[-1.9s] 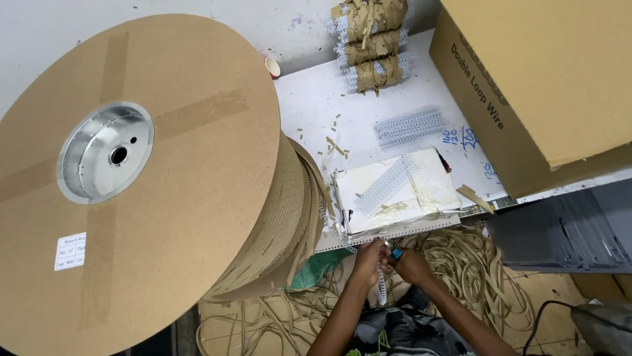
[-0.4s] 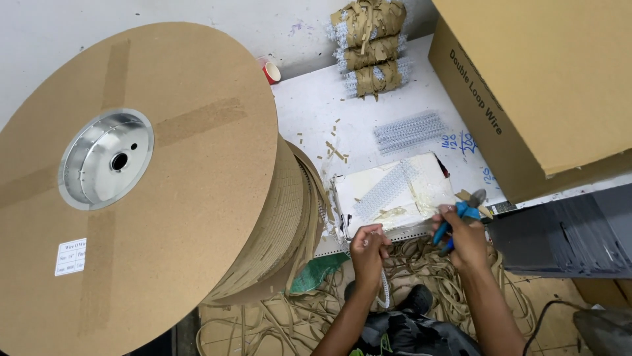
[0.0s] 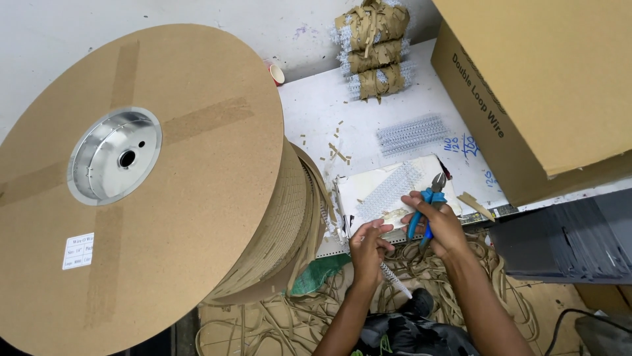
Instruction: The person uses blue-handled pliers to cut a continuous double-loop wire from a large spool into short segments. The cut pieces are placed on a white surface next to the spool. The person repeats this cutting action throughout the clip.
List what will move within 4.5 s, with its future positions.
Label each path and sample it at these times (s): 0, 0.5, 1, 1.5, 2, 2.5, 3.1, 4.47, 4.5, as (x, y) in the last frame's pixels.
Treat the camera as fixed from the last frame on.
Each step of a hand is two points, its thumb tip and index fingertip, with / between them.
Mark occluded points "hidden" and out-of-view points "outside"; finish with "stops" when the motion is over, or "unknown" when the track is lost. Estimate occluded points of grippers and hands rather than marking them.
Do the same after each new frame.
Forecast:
blue-handled pliers: (430, 202) (429, 244) (456, 242) (438, 247) (403, 264) (394, 262) (395, 273) (460, 213) (455, 211)
continuous double-loop wire strand: (393, 279) (403, 257) (388, 252) (382, 257) (380, 258) (382, 290) (387, 288) (393, 284) (393, 280)
left hand: (377, 225)/(382, 220) (404, 241)/(406, 262) (384, 259)/(380, 270) (376, 245)/(379, 261) (378, 244)/(373, 265) (376, 247)/(384, 257) (385, 245)/(385, 259) (382, 229)/(383, 224) (381, 227)/(381, 221)
right hand: (414, 198)/(410, 195) (412, 245)/(414, 246) (440, 231)/(440, 235) (426, 242)/(423, 257) (394, 271)/(395, 264) (392, 268)/(391, 264) (385, 284)/(398, 290) (442, 207)/(439, 205) (437, 206)/(434, 204)

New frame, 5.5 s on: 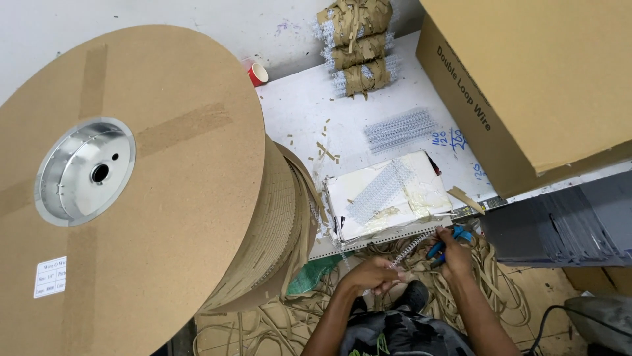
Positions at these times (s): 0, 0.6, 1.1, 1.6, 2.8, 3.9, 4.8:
blue-handled pliers: (455, 235) (437, 245) (387, 256) (402, 257) (433, 204) (413, 272) (406, 274)
continuous double-loop wire strand: (406, 252) (378, 249) (373, 271) (379, 279) (364, 244) (358, 285) (291, 64)
left hand: (404, 275)/(398, 282) (373, 247)/(378, 263) (372, 247)/(377, 253) (379, 238)/(380, 248) (373, 230)/(372, 220) (356, 293)/(352, 303) (319, 30)/(325, 42)
right hand: (437, 227)/(440, 230) (427, 235)/(421, 247) (388, 265)/(385, 254) (387, 258)/(395, 268) (415, 206)/(411, 198) (400, 279)/(396, 279) (395, 279)/(394, 286)

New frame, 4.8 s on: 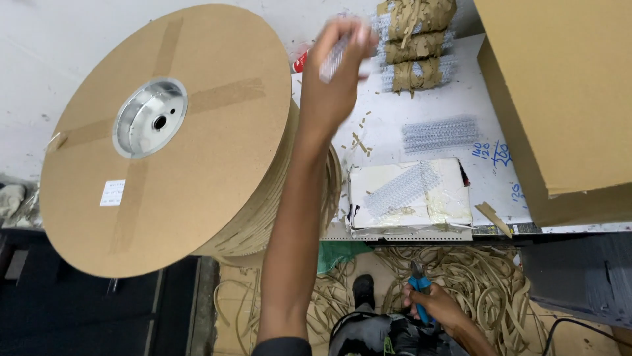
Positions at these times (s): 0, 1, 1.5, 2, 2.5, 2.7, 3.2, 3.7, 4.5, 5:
blue-handled pliers: (420, 285) (429, 276) (430, 284) (479, 266) (476, 266) (473, 266) (434, 268) (405, 266) (468, 256) (484, 235)
continuous double-loop wire strand: (334, 59) outside (400, 293) (417, 273) (399, 254) (400, 254) (379, 278) (383, 285) (392, 277) (383, 283)
short wire segment: hidden hidden hidden hidden hidden hidden hidden hidden (428, 246) (423, 235)
left hand: (363, 31)/(372, 41) outside/(103, 352) (401, 291)/(402, 325) (395, 288)/(385, 305) (386, 251)/(370, 266) (387, 256)/(372, 264) (387, 254)/(396, 263) (394, 251)/(397, 258) (395, 245)/(393, 248) (389, 237)/(393, 232)
right hand: (407, 287)/(405, 294) (412, 280)/(408, 283) (408, 286)/(405, 284) (459, 251)/(468, 260) (458, 250)/(469, 259) (458, 250)/(469, 261) (421, 268)/(421, 269) (397, 271)/(399, 278) (460, 238)/(456, 248) (465, 227)/(462, 227)

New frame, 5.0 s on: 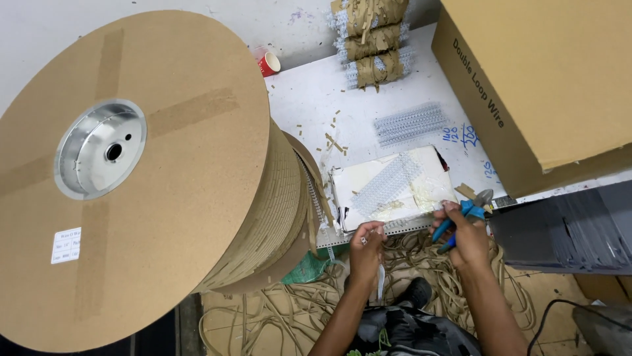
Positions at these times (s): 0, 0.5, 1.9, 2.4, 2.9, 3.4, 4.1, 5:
blue-handled pliers: (465, 212) (430, 195) (453, 237) (394, 251) (389, 253) (449, 236) (468, 225) (423, 200)
continuous double-loop wire strand: (380, 277) (377, 262) (382, 239) (376, 286) (378, 281) (391, 278) (379, 263) (384, 271)
short wire segment: (410, 222) (391, 207) hidden hidden hidden hidden hidden hidden
short wire segment: hidden hidden hidden hidden hidden (412, 234) (417, 232) (391, 203)
left hand: (379, 230)/(381, 224) (378, 223)/(385, 223) (376, 238)/(378, 256) (375, 238)/(383, 252) (382, 234)/(384, 246) (384, 237)/(384, 240) (387, 241)/(388, 237) (369, 215)/(375, 209)
right hand: (446, 207)/(443, 208) (411, 198)/(408, 195) (437, 226)/(437, 234) (392, 259)/(389, 250) (383, 262)/(392, 271) (440, 218)/(436, 230) (453, 215)/(451, 221) (406, 200)/(404, 189)

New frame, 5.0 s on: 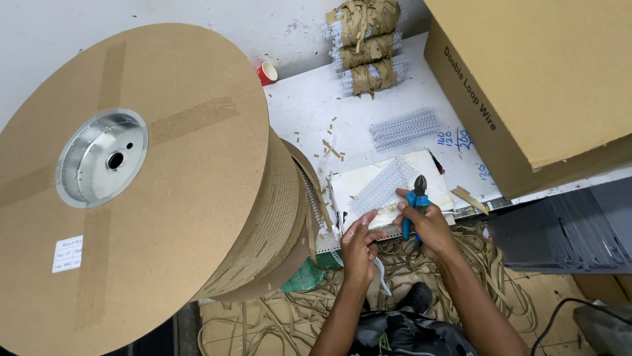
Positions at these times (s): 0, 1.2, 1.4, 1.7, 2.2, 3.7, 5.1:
blue-handled pliers: (417, 202) (434, 239) (448, 233) (427, 212) (402, 252) (432, 265) (435, 261)
continuous double-loop wire strand: (381, 274) (386, 274) (381, 271) (379, 273) (370, 252) (418, 251) (422, 250)
small bunch of cut wire segments: (381, 189) (381, 189) (381, 189) (381, 189) (381, 189) (405, 130) (402, 147)
short wire segment: (386, 206) (404, 230) (405, 225) (395, 216) hidden hidden hidden
left hand: (364, 219)/(371, 212) (376, 224)/(396, 227) (369, 227)/(388, 227) (362, 227)/(377, 220) (359, 222)/(379, 234) (397, 129)/(396, 127) (409, 170)/(420, 139)
right hand: (400, 203)/(398, 192) (418, 237)/(414, 236) (428, 228)/(424, 222) (409, 212)/(406, 206) (388, 262)/(389, 262) (412, 260)/(413, 277) (415, 255)/(416, 264)

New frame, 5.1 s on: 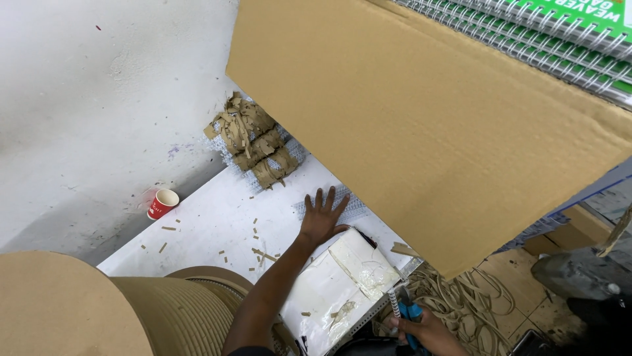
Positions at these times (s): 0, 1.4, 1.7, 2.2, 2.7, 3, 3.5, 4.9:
blue-handled pliers: (410, 312) (411, 311) (412, 308) (409, 310) (421, 307) (416, 306) (407, 294) (388, 293)
continuous double-loop wire strand: (395, 307) (395, 304) (396, 300) (393, 301) (407, 304) (397, 299) (395, 296) (341, 313)
small bunch of cut wire segments: (334, 209) (334, 210) (326, 205) (326, 199) (323, 197) (316, 199) (307, 202) (307, 202)
flat row of cut wire segments: (332, 199) (331, 202) (322, 197) (323, 192) (318, 190) (311, 189) (296, 190) (296, 190)
left hand: (349, 226)/(346, 195) (338, 219)/(334, 195) (333, 210)/(323, 184) (334, 205)/(316, 181) (335, 203)/(321, 177) (331, 191)/(313, 174) (384, 308)/(389, 291) (333, 321)/(342, 332)
right hand: (391, 315)/(396, 323) (393, 314)/(397, 324) (394, 311)/(399, 322) (392, 313)/(397, 321) (401, 308)/(396, 309) (399, 310)/(396, 317) (390, 304)/(410, 311) (371, 291)/(380, 302)

